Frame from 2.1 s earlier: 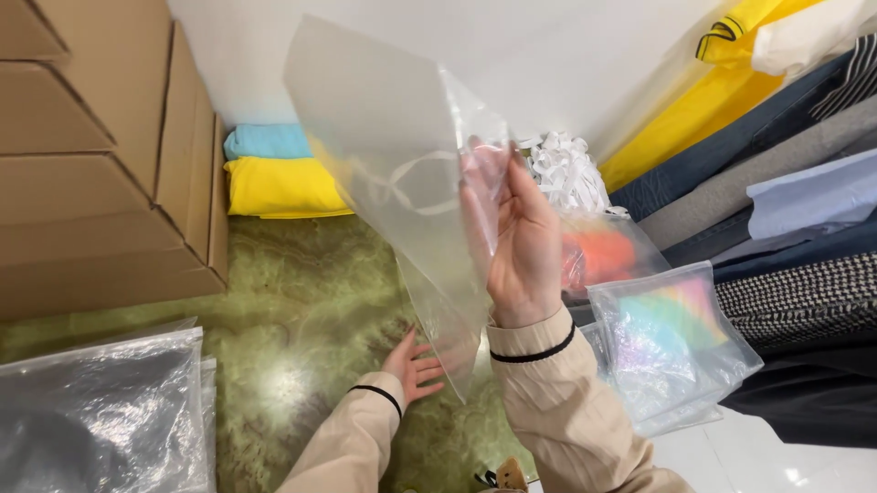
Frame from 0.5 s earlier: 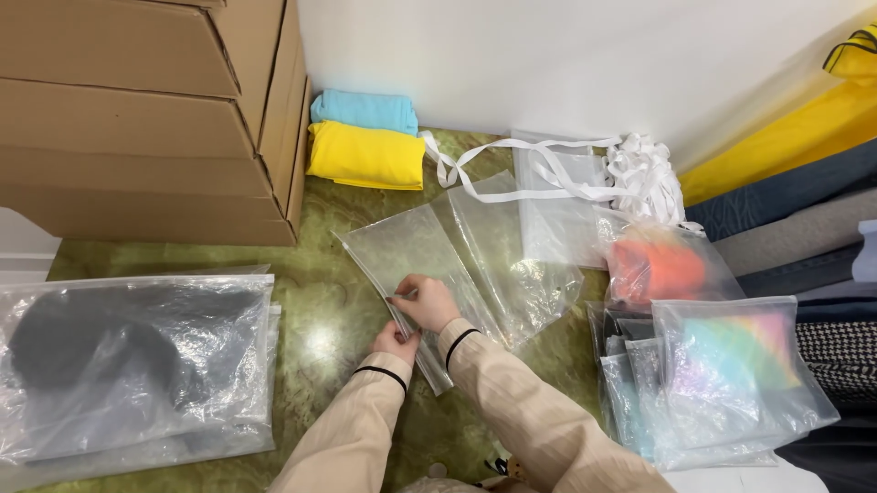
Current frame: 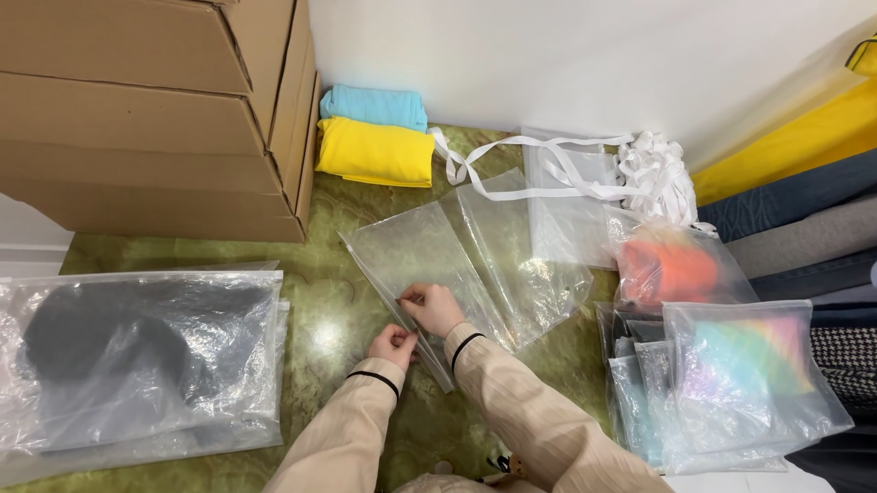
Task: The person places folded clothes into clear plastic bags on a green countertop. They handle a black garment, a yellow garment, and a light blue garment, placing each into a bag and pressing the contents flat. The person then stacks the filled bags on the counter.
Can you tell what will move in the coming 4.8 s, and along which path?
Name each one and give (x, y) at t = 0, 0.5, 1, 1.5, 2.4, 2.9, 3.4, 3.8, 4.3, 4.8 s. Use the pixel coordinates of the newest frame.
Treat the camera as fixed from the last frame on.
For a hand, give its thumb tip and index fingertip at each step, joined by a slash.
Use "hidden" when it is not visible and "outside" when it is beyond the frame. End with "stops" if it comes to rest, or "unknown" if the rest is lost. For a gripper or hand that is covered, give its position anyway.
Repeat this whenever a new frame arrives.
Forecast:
rolled yellow garment: (375, 152) (375, 152) (375, 152) (375, 152) (375, 152) (380, 146) (383, 167) (396, 187) (403, 194) (401, 211)
left hand: (418, 337)/(412, 340) (405, 345)/(404, 343) (359, 270)/(353, 283) (356, 269)/(352, 277) (362, 228)/(348, 231) (376, 179)/(389, 132) (381, 191)/(385, 157) (411, 194)/(375, 173) (424, 228)/(400, 178) (413, 238)/(411, 189)
right hand: (403, 305)/(401, 300) (395, 317)/(400, 314) (396, 335)/(415, 338) (396, 336)/(414, 344) (409, 323)/(410, 339) (403, 331)/(408, 342) (404, 329)/(409, 343) (402, 331)/(417, 340) stops

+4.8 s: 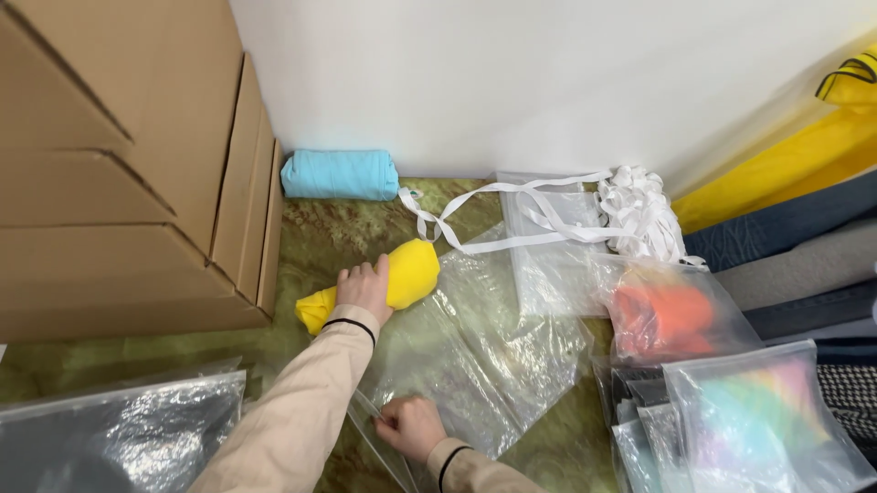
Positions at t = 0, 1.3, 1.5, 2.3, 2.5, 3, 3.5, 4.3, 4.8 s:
clear plastic zip bag: (463, 349) (465, 351) (461, 353) (452, 382) (449, 389) (442, 393) (447, 368) (419, 375) (415, 380)
rolled yellow garment: (373, 288) (360, 478) (351, 492) (369, 448) (383, 422) (434, 377) (480, 346) (480, 335) (480, 335)
left hand: (389, 311)/(382, 260) (382, 459)/(352, 431) (374, 477)/(339, 449) (390, 441)/(358, 403) (409, 407)/(379, 387) (429, 357)/(417, 350) (469, 342)/(458, 322) (321, 403)/(325, 397) (303, 348)/(300, 352)
right hand: (380, 421)/(399, 430) (400, 397)/(414, 402) (409, 392)/(423, 402) (391, 446)/(410, 462) (384, 457)/(409, 477) (375, 477)/outside (359, 459)/(394, 484) (358, 446)/(395, 461) (341, 433)/(350, 436)

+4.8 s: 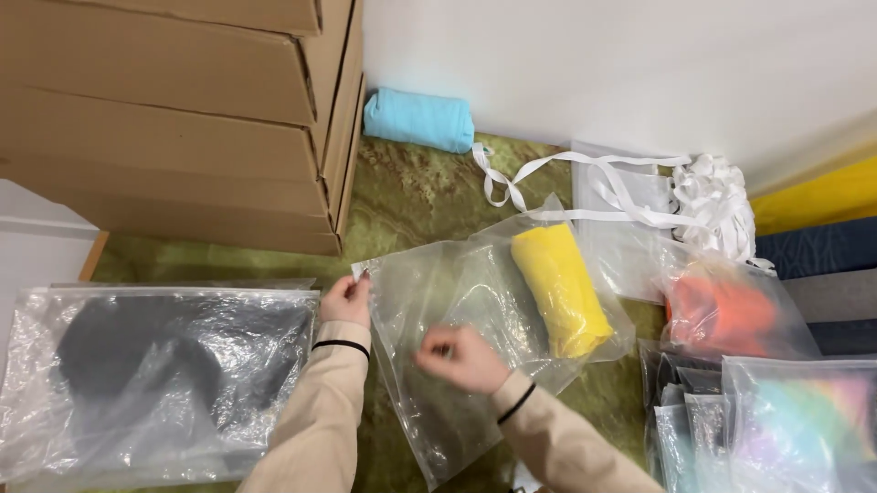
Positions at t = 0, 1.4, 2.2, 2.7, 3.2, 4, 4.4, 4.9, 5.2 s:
clear plastic zip bag: (473, 329) (483, 315) (486, 324) (477, 317) (467, 332) (462, 334) (496, 330) (544, 301) (546, 300)
rolled yellow garment: (560, 289) (560, 289) (560, 289) (560, 289) (560, 289) (560, 289) (556, 311) (545, 298) (545, 298)
left hand: (372, 280)/(367, 283) (404, 394)/(408, 396) (401, 431)/(394, 453) (404, 368)/(399, 381) (382, 395)/(386, 416) (374, 361)/(378, 393) (454, 344)/(443, 362) (609, 315)/(589, 319) (612, 316)/(594, 318)
right hand: (414, 360)/(422, 364) (401, 219)/(400, 217) (402, 211)/(406, 217) (474, 323)/(490, 292) (450, 355)/(465, 320) (443, 332)/(457, 295) (508, 341)/(519, 309) (698, 354)/(686, 328) (592, 345)/(616, 325)

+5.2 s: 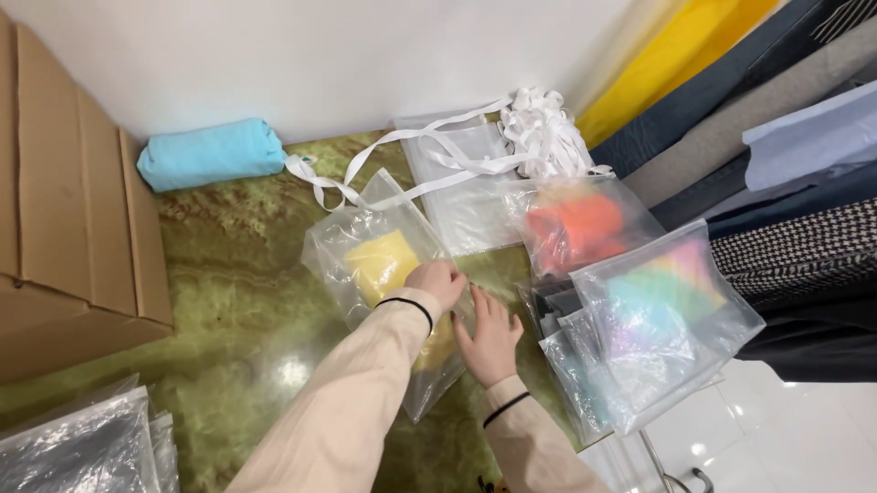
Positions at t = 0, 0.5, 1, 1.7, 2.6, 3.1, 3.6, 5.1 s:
clear plastic zip bag: (400, 290) (405, 293) (402, 292) (401, 293) (400, 295) (404, 294) (405, 298) (385, 384)
rolled yellow garment: (395, 285) (409, 300) (405, 297) (404, 295) (404, 295) (407, 294) (407, 297) (391, 381)
left hand: (464, 280)/(455, 287) (413, 268)/(412, 229) (413, 267)/(413, 234) (410, 267)/(411, 235) (411, 269)/(408, 237) (410, 264)/(407, 236) (405, 262)/(405, 238) (300, 439)/(296, 439)
right hand: (452, 316)/(470, 287) (452, 300)/(465, 264) (412, 300)/(441, 266) (407, 302)/(434, 271) (407, 301)/(433, 271) (411, 300)/(434, 273) (413, 300)/(433, 275) (466, 352)/(464, 348)

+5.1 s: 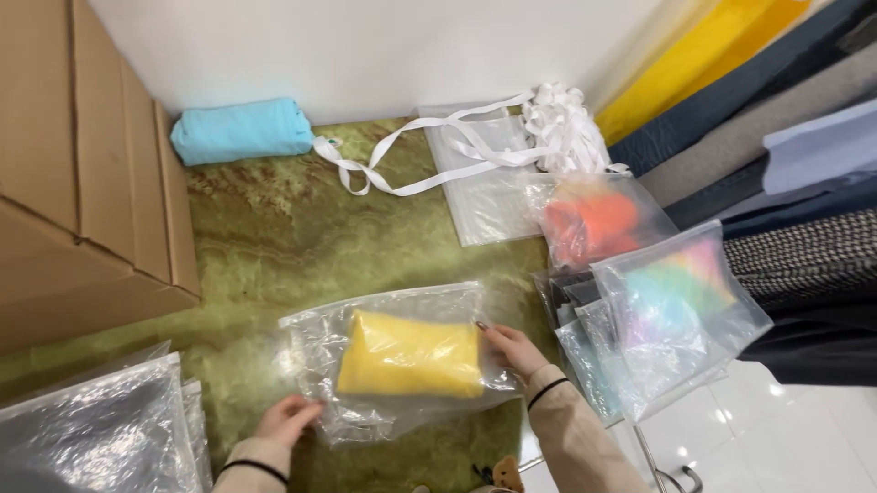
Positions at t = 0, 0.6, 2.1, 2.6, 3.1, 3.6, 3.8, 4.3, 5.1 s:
clear plastic zip bag: (404, 359) (404, 343) (615, 229) (614, 227) (608, 222) (617, 217) stops
rolled yellow garment: (411, 356) (418, 349) (612, 217) (613, 216) (614, 213) (623, 211) stops
folded clear plastic zip bag: hidden hidden hidden (486, 181) (465, 199) (447, 220) (451, 219) (448, 216) (452, 223)
stack of empty clear bags: (481, 174) (481, 174) (481, 174) (480, 176) (462, 193) (448, 212) (451, 211) (449, 207) (466, 162)
left hand: (322, 407)/(317, 407) (348, 349)/(341, 342) (489, 228)/(452, 234) (472, 243)/(464, 251) (423, 255)/(421, 263) (407, 292)/(388, 283) (416, 299)/(397, 278) (413, 303)/(399, 280) (469, 289)/(449, 256)
right hand: (486, 329)/(482, 328) (497, 306)/(507, 325) (634, 190)/(643, 180) (634, 192)/(643, 186) (636, 192)/(644, 185) (584, 229)/(594, 216) (509, 277)/(519, 262) (504, 275)/(515, 271) (481, 252)/(481, 253)

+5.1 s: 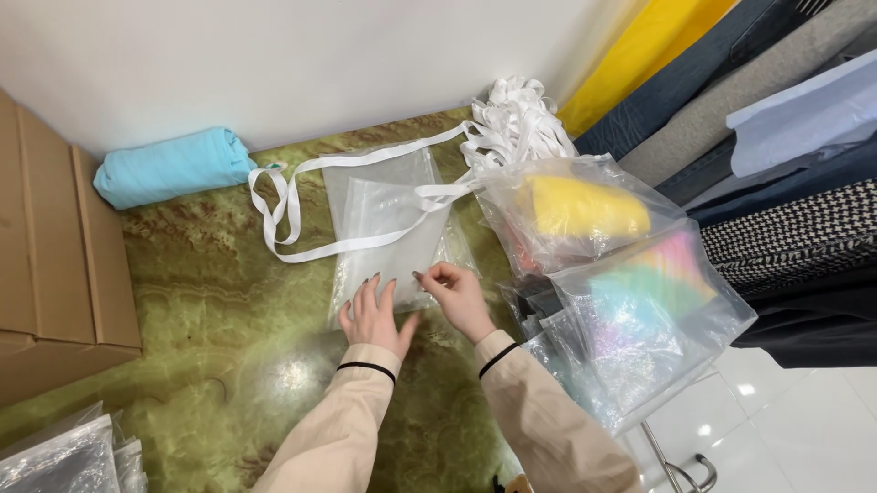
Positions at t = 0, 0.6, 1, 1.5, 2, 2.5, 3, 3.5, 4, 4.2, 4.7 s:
folded clear plastic zip bag: (388, 249) (319, 268) (254, 307) (292, 354) (328, 363) (333, 383) (336, 404) (330, 416) (348, 379) (363, 367) (381, 377)
stack of empty clear bags: (391, 185) (388, 229) (389, 193) (379, 186) (364, 215) stops
left hand: (417, 316)/(392, 283) (268, 320)/(272, 326) (197, 393)/(196, 388) (294, 434)/(296, 422) (299, 420)/(274, 404) (285, 418)/(273, 430) (311, 418)/(303, 427) (348, 424)/(341, 427) (290, 394)/(282, 399) (296, 406)/(261, 401) (313, 409)/(313, 418)
right hand: (418, 279)/(418, 281) (350, 335)/(366, 286) (376, 271)/(388, 233) (367, 289)/(379, 242) (369, 339)/(382, 324) (376, 360)/(383, 354) (383, 396)/(400, 350) (343, 380)/(328, 385) (380, 293)/(369, 291) (386, 293)/(384, 293) (410, 319)/(412, 319)

